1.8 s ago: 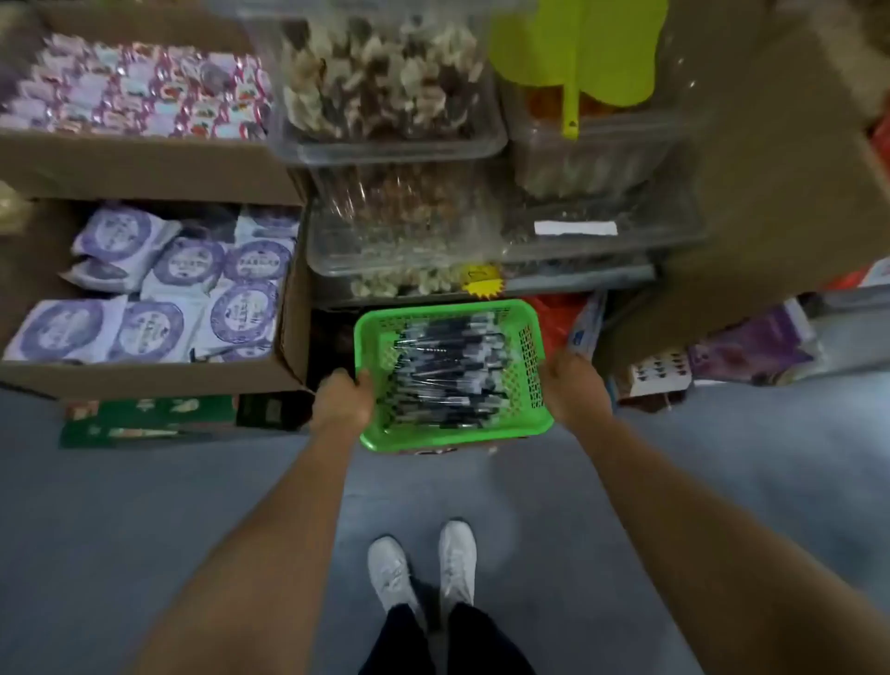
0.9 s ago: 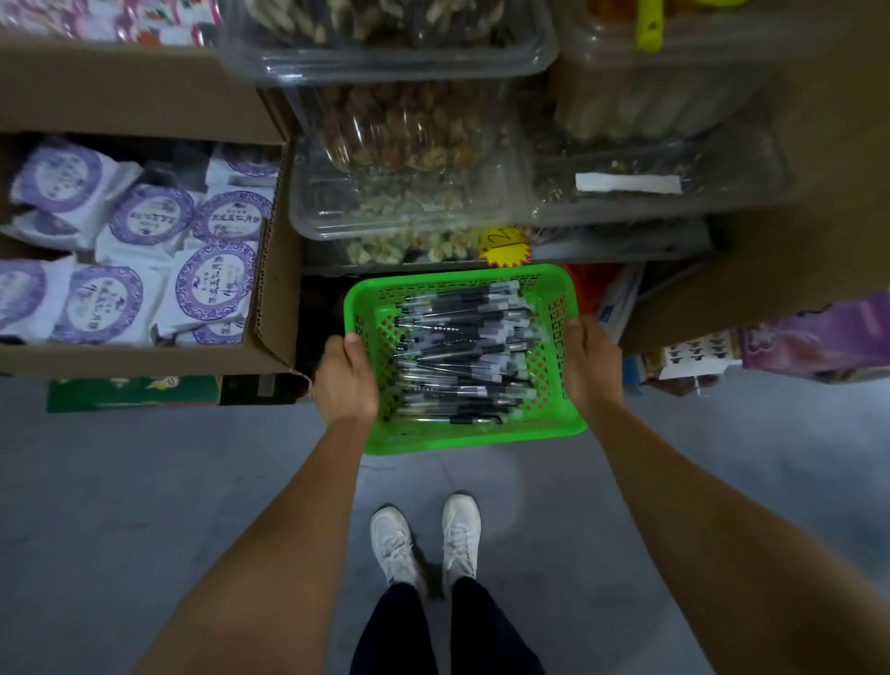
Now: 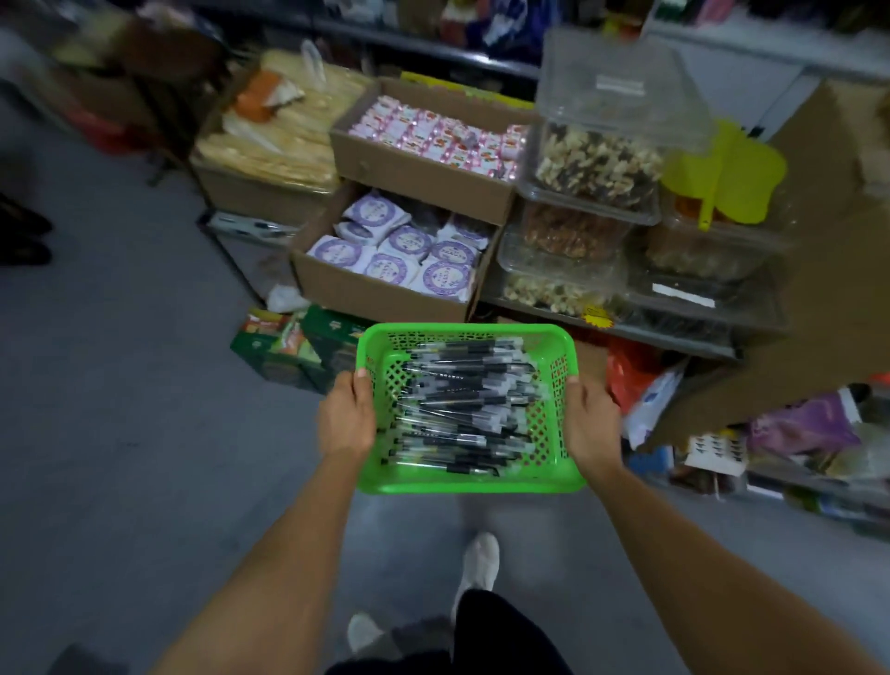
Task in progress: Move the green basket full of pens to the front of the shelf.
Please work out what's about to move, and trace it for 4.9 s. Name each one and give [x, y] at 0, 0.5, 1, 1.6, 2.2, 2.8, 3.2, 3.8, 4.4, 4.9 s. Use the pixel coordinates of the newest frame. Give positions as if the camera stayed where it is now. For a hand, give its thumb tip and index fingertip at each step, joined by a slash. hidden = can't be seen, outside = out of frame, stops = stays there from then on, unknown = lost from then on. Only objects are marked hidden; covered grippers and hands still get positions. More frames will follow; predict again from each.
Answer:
green plastic basket of pens: [469, 408] [184, 449] [74, 367] outside [3, 61] outside outside outside outside [114, 16]
left hand: [358, 369]/[363, 395] outside/[7, 504] outside outside outside outside outside outside outside outside/[72, 3]
right hand: [575, 377]/[566, 401] [284, 370]/[289, 399] [140, 277]/[150, 303] [35, 163]/[40, 186] [72, 32]/[67, 47] outside outside outside outside outside

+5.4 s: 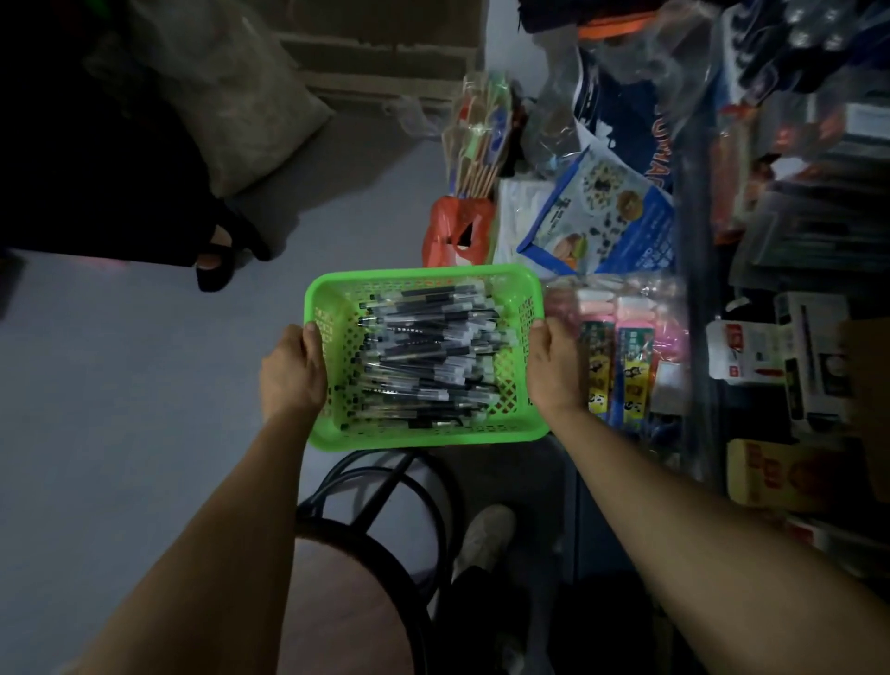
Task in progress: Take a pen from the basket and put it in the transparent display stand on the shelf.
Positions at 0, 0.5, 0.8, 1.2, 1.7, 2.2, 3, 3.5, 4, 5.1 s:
bunch of black pens: hidden hidden hidden hidden [452, 321] [448, 331] [543, 308] outside hidden hidden
left hand: [307, 321]/[306, 353] [310, 325]/[303, 353] [353, 332]/[343, 308] [440, 339]/[433, 291] [426, 353]/[421, 307] [439, 349]/[437, 312] [527, 322]/[532, 274] outside unknown
right hand: [538, 317]/[529, 343] [533, 321]/[531, 342] [532, 333]/[540, 342] [559, 341]/[561, 332] [557, 347]/[556, 343] [569, 354]/[565, 346] [690, 376]/[680, 346] unknown

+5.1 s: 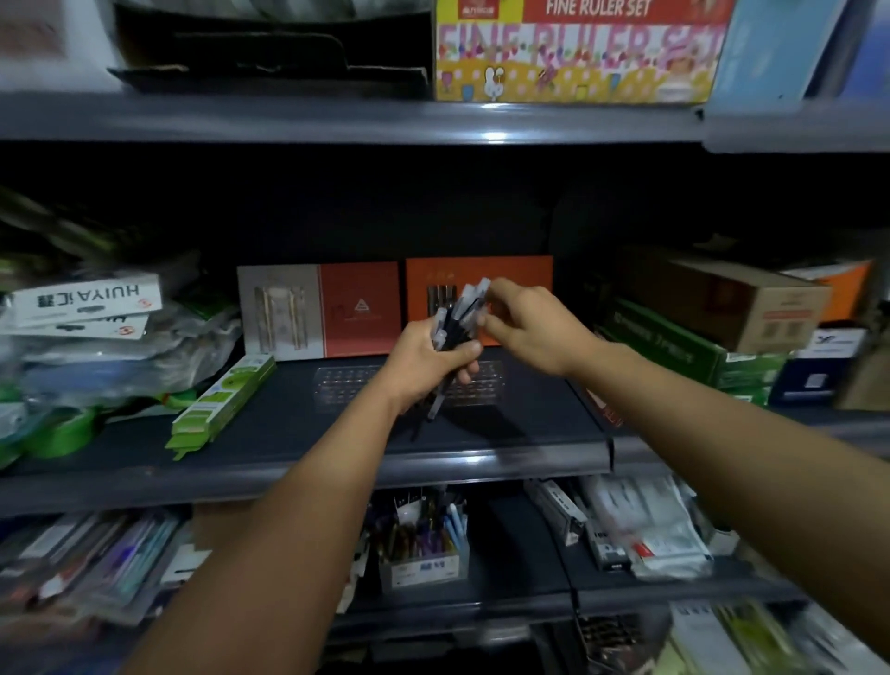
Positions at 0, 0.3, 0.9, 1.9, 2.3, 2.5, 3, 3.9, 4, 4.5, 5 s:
bunch of black pens: [451, 337] [449, 329] [330, 307] [278, 327] [274, 324] [272, 322] [277, 323] [260, 337] [261, 337] [260, 341] [270, 344]
black pen with clear cap: hidden hidden [389, 311] [318, 343] [312, 352] [312, 352] [312, 352] [312, 352] [312, 352] [312, 352] hidden
black pen with clear cap: hidden hidden hidden hidden hidden hidden [291, 305] [318, 326] [319, 328] [321, 344] [322, 353]
left hand: [478, 346]/[481, 328] [475, 338]/[475, 332] [349, 316]/[345, 314] [297, 337]/[293, 337] [296, 334]/[292, 334] [294, 334]/[291, 332] [302, 334]/[299, 337] [281, 344]/[276, 346] [281, 343]/[277, 346] [279, 349]/[275, 355] [288, 351]/[283, 357]
right hand: [478, 314]/[482, 305] [470, 305]/[482, 313] [391, 270]/[404, 280] [310, 319]/[324, 321] [305, 324]/[305, 313] [293, 309]/[281, 292] [301, 287]/[306, 291] [318, 298]/[320, 297] [319, 298]/[320, 297] [327, 320]/[320, 319] [323, 327]/[316, 321]

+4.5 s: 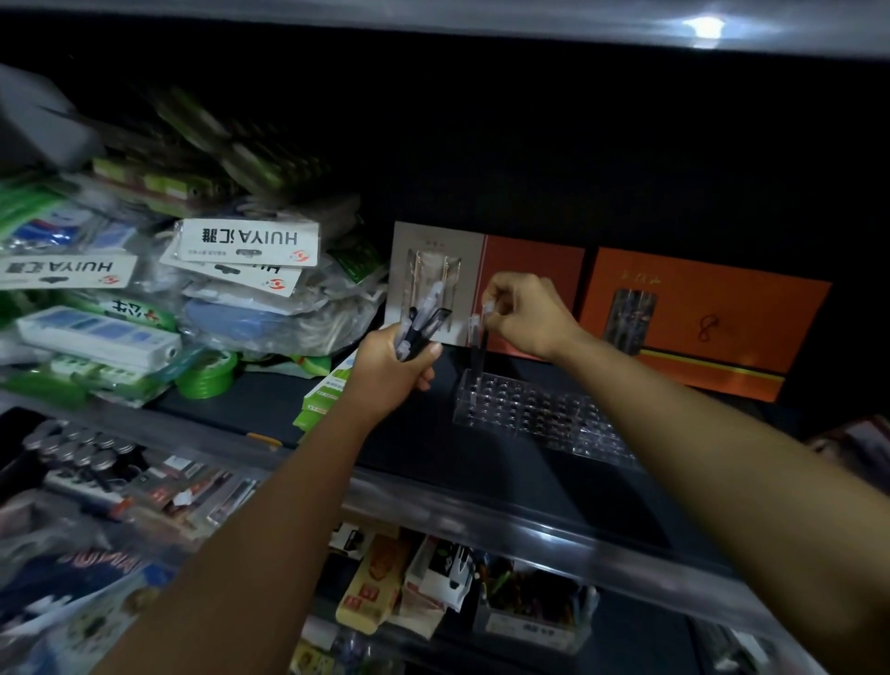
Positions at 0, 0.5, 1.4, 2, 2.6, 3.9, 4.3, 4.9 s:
bunch of black pens: [416, 331] [425, 336] [426, 355] [418, 355] [412, 358] [450, 339] [435, 328] [441, 330]
black pen with clear cap: hidden hidden [496, 299] [493, 348] [477, 376] hidden hidden hidden
black pen with clear cap: hidden hidden hidden hidden hidden [521, 279] [531, 316] [507, 333]
left hand: [435, 345]/[429, 352] [443, 349]/[437, 356] [447, 370]/[441, 372] [438, 365]/[432, 372] [432, 366]/[424, 378] [473, 350]/[470, 344] [456, 339]/[450, 353] [463, 338]/[456, 352]
right hand: [496, 318]/[490, 315] [488, 325]/[482, 315] [539, 243]/[532, 253] [529, 295]/[515, 303] [489, 330]/[485, 342] [561, 240]/[558, 233] [566, 262]/[559, 264] [527, 293]/[527, 296]

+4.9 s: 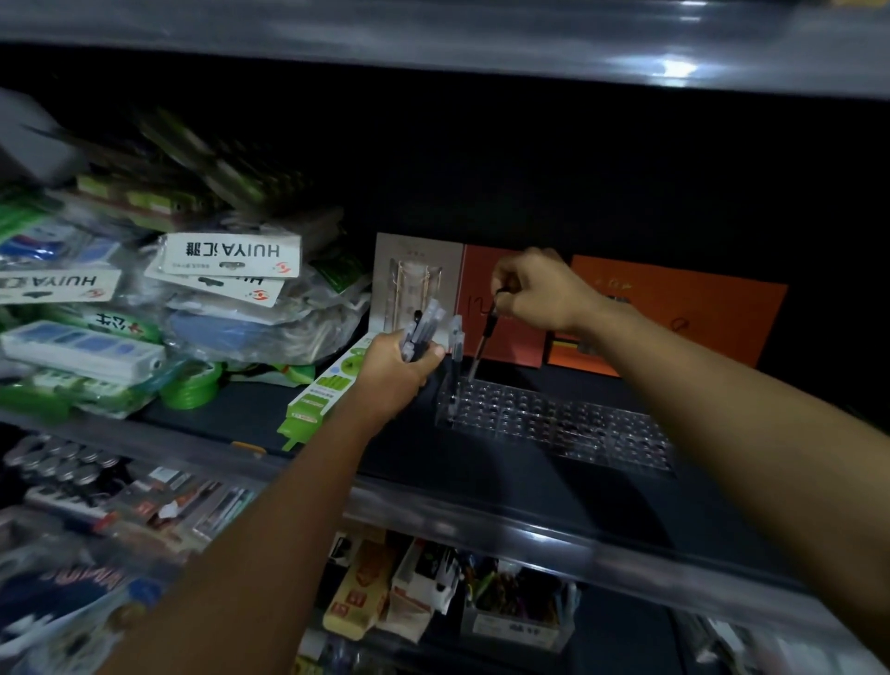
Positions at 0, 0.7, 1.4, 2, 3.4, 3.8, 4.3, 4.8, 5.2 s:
black pen with clear cap: [483, 338] [491, 344] [472, 353] [472, 356] hidden hidden hidden hidden hidden
black pen with clear cap: hidden hidden hidden hidden hidden [437, 328] [464, 294] [492, 332] [473, 349]
right hand: [500, 300]/[500, 302] [508, 303]/[507, 307] [480, 319]/[474, 320] [474, 320]/[475, 317] [453, 324]/[455, 316] [442, 310]/[451, 298] [499, 250]/[508, 239] [515, 278]/[505, 279] [492, 302]/[484, 303]

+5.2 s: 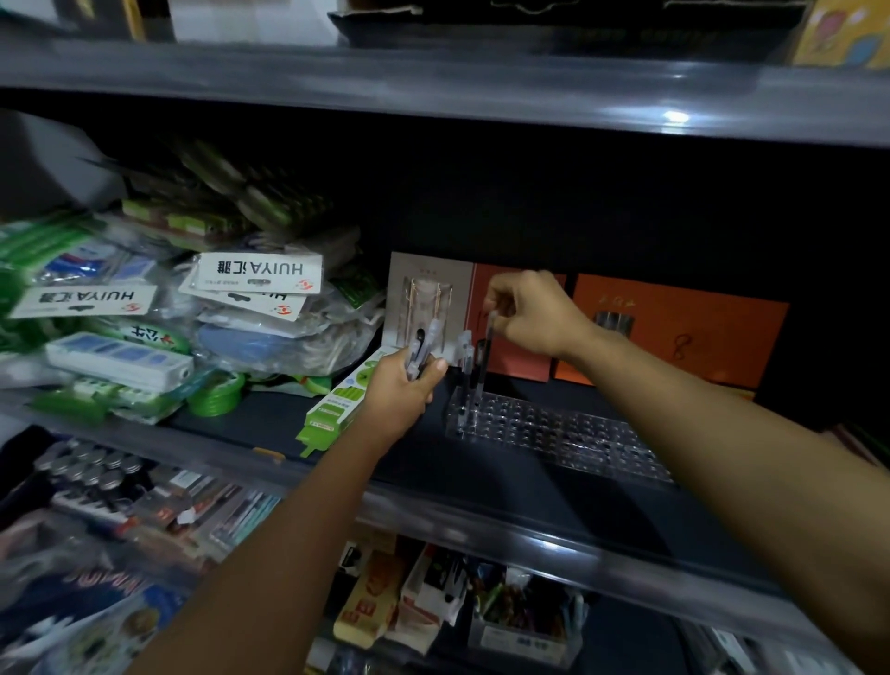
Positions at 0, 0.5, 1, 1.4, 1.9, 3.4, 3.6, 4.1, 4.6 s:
bunch of black pens: [420, 353] [424, 356] [428, 355] [425, 354] [428, 358] [434, 359] [438, 355] [441, 353] [433, 350]
black pen with clear cap: hidden hidden hidden hidden hidden [519, 329] [528, 346] [497, 368] [477, 377]
left hand: [441, 359]/[434, 376] [445, 363]/[439, 377] [448, 361]/[443, 375] [446, 359]/[438, 375] [448, 364]/[440, 379] [454, 368]/[455, 376] [458, 360]/[459, 371] [460, 358]/[457, 372] [453, 355]/[450, 368]
right hand: [501, 318]/[493, 319] [500, 315]/[495, 315] [499, 313]/[496, 313] [494, 311]/[491, 312] [492, 338]/[486, 341] [539, 280]/[543, 287] [547, 294]/[548, 297] [513, 325]/[509, 330] [498, 336]/[490, 336]

